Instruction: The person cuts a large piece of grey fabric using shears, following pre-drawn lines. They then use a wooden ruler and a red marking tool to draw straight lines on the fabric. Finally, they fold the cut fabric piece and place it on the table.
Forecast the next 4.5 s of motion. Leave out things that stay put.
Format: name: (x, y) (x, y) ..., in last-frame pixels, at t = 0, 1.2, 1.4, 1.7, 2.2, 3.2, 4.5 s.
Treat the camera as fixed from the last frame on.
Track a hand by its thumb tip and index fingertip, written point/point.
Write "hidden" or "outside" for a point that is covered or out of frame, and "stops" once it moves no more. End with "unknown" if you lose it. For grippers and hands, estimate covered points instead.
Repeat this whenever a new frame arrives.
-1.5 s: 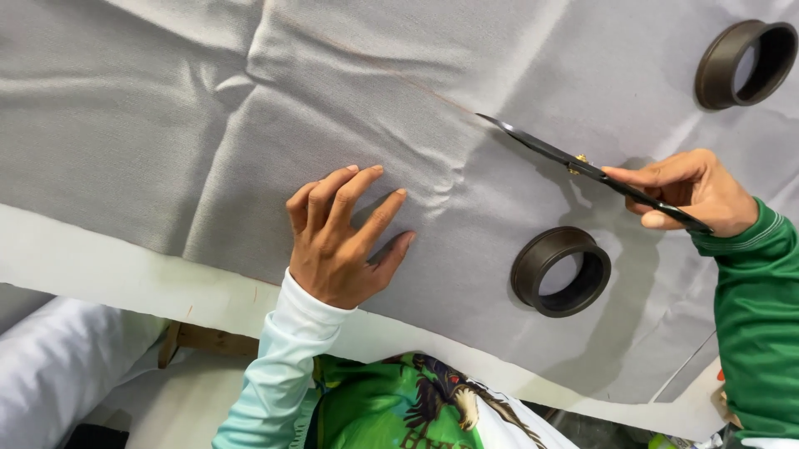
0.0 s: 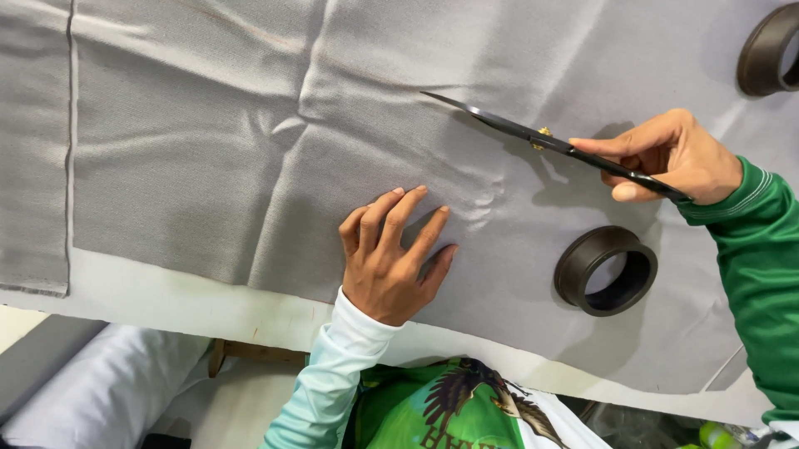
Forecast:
black tailor's shears: (542, 140) (500, 123) (481, 116) (483, 118) (460, 99) (424, 83) (353, 57)
left hand: (453, 238)/(445, 212) (439, 240)/(438, 214) (437, 239)/(437, 216) (431, 239)/(435, 215) (427, 237)/(430, 217) (417, 240)/(419, 222) (393, 237)/(403, 229)
right hand: (614, 201)/(576, 146) (573, 187)/(535, 129) (555, 178)/(517, 122) (554, 185)/(521, 125) (534, 168)/(498, 104) (497, 143)/(460, 89) (426, 125)/(393, 64)

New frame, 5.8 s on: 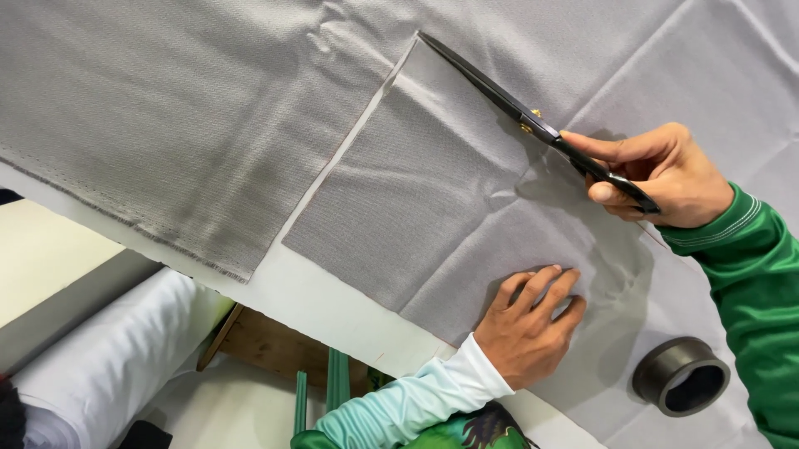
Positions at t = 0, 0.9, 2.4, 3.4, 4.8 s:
black tailor's shears: (531, 122) (794, 448) outside outside outside
left hand: (563, 310)/(573, 306) (602, 339)/(608, 315) outside outside outside
right hand: (593, 196)/(564, 138) outside outside outside outside

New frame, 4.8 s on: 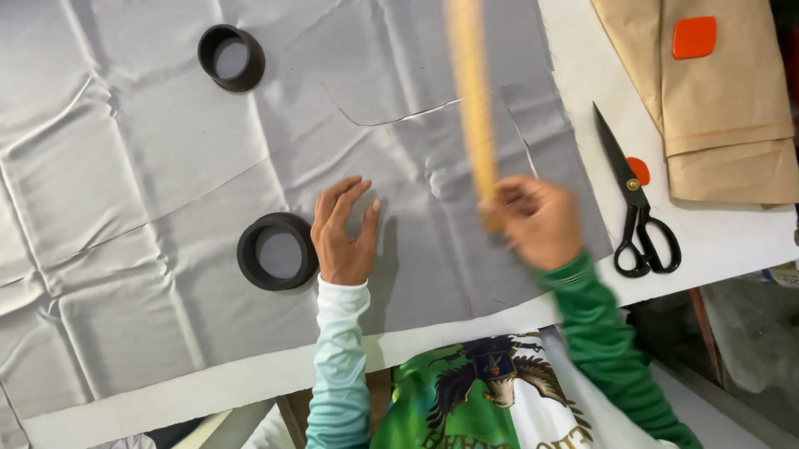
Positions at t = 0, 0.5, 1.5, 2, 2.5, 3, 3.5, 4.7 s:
wooden ruler: (474, 106) (380, 155) (385, 154) (387, 154) (389, 159) (387, 155) stops
square red tailor's chalk: (694, 37) (694, 37) (694, 37) (694, 37) (698, 40) (575, 151) (535, 162) (631, 122)
narrow grey fabric strip: (558, 150) (558, 150) (558, 150) (558, 150) (558, 150) (558, 150) (542, 114) (563, 157)
left hand: (374, 200)/(369, 183) (383, 181)/(373, 149) (397, 183)/(381, 146) (398, 184)/(382, 149) (401, 180)/(382, 156) (395, 183)/(381, 150) stops
right hand: (487, 204)/(494, 190) (402, 242)/(409, 218) (414, 242)/(413, 224) (503, 188)/(506, 172) (678, 43)/(706, 32) (539, 138)/(550, 134) (501, 163)/(519, 157) (643, 193)/(649, 183)

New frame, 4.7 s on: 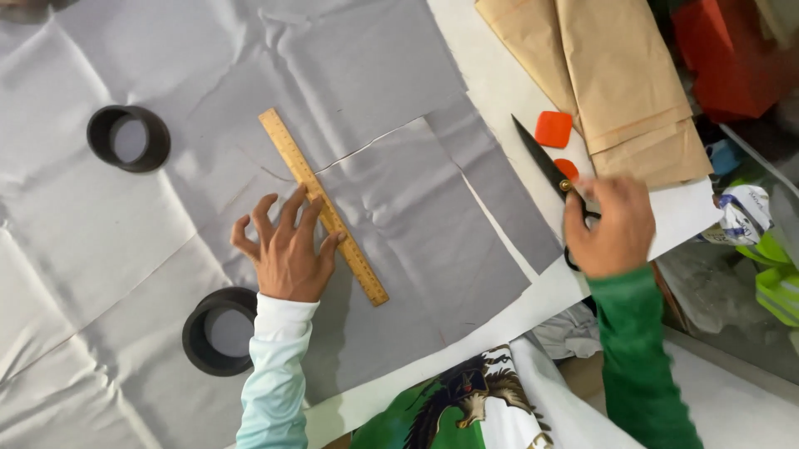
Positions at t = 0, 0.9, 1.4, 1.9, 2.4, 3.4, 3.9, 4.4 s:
black tailor's shears: (566, 186) (569, 187) (497, 218) (486, 192) (492, 191) (476, 176) stops
right hand: (576, 196)/(579, 185) (581, 254)/(587, 195) (536, 276)/(525, 235) (530, 247)/(515, 208) (567, 235)/(523, 206) (506, 238)/(503, 195) (499, 240)/(498, 198) (500, 242)/(499, 202)

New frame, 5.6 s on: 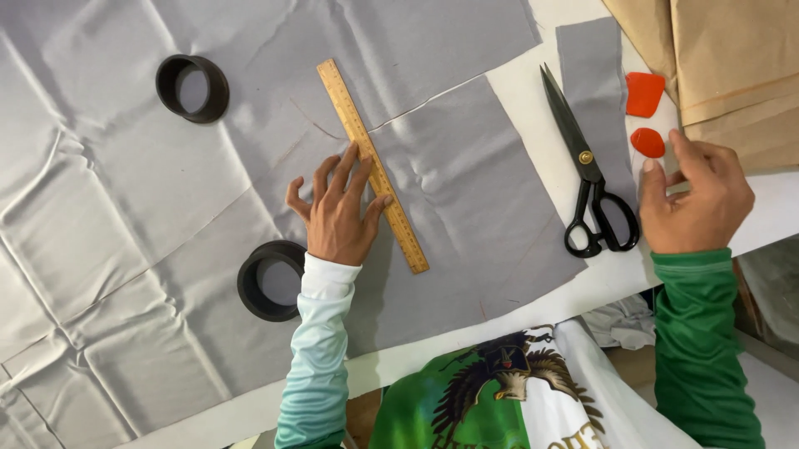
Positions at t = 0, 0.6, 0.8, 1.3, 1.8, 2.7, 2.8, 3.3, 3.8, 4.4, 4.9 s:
wooden ruler: (372, 166) (370, 168) (372, 166) (372, 167) (371, 167) (369, 169) (370, 170) (371, 168) (369, 166) (339, 113) (337, 114)
square red tailor's chalk: (644, 95) (644, 95) (644, 95) (644, 95) (643, 95) (524, 145) (526, 147) (527, 150) (527, 166) (420, 231) (439, 140)
oval red tailor's chalk: (647, 142) (658, 149) (623, 154) (591, 144) (636, 151) stops
grey fabric panel: (377, 262) (377, 262) (377, 262) (377, 262) (377, 262) (430, 236) (431, 237) (431, 236) (430, 240) (402, 266) (402, 248)
left hand: (387, 191)/(369, 164) (386, 195)/(367, 166) (387, 193)/(368, 164) (392, 196)/(369, 165) (386, 198)/(367, 169) (381, 197)/(374, 123) (384, 199)/(372, 123) (384, 201)/(366, 122) (365, 197)/(357, 122) (368, 173)/(392, 138) (353, 181)/(360, 170)
right hand: (654, 160)/(672, 133) (651, 148)/(675, 157) (612, 150)/(635, 129) (588, 142)/(583, 115) (632, 110)/(651, 75) (490, 156)/(504, 145) (487, 153)/(502, 127) (497, 148)/(504, 108) (492, 157)/(490, 145) (389, 234)/(391, 228) (439, 156)/(412, 122)

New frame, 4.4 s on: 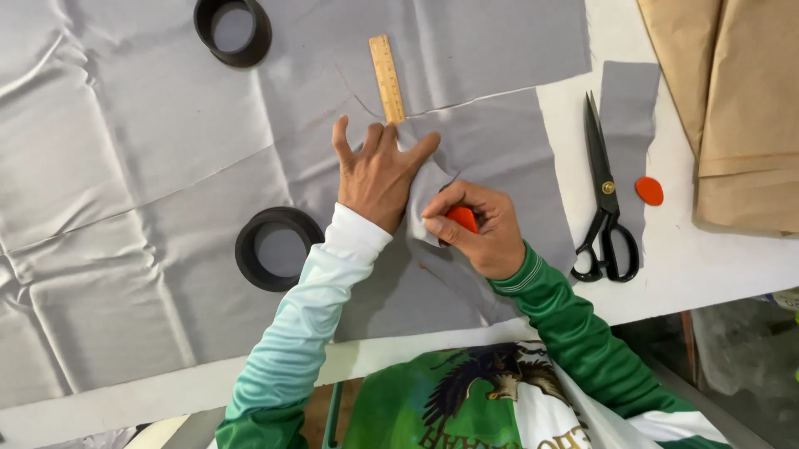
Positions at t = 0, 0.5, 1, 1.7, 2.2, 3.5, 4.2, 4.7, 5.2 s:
wooden ruler: (390, 90) (388, 90) (388, 90) (387, 89) (388, 88) (405, 134) (408, 154) stops
square red tailor's chalk: (462, 221) (486, 138) (428, 119) (423, 110) (427, 128) (557, 145) (582, 100) (555, 262) (614, 309)
grey fabric panel: (418, 256) (418, 239) (418, 239) (418, 239) (418, 239) (418, 239) (453, 227) (451, 231) (446, 229)
left hand: (402, 157)/(438, 126) (386, 161)/(397, 152) (386, 164)/(396, 150) (382, 163)/(395, 167) (390, 162)/(398, 149) (384, 166)/(399, 102) (405, 182)/(401, 113) (408, 189)/(399, 117) (408, 189)/(398, 121)
right hand: (425, 219)/(428, 213) (480, 154)/(461, 116) (420, 120)/(433, 110) (418, 109)/(431, 110) (419, 128)/(429, 119) (524, 138)/(534, 134) (544, 95)/(565, 76) (530, 256)/(536, 252) (579, 291)/(587, 297)

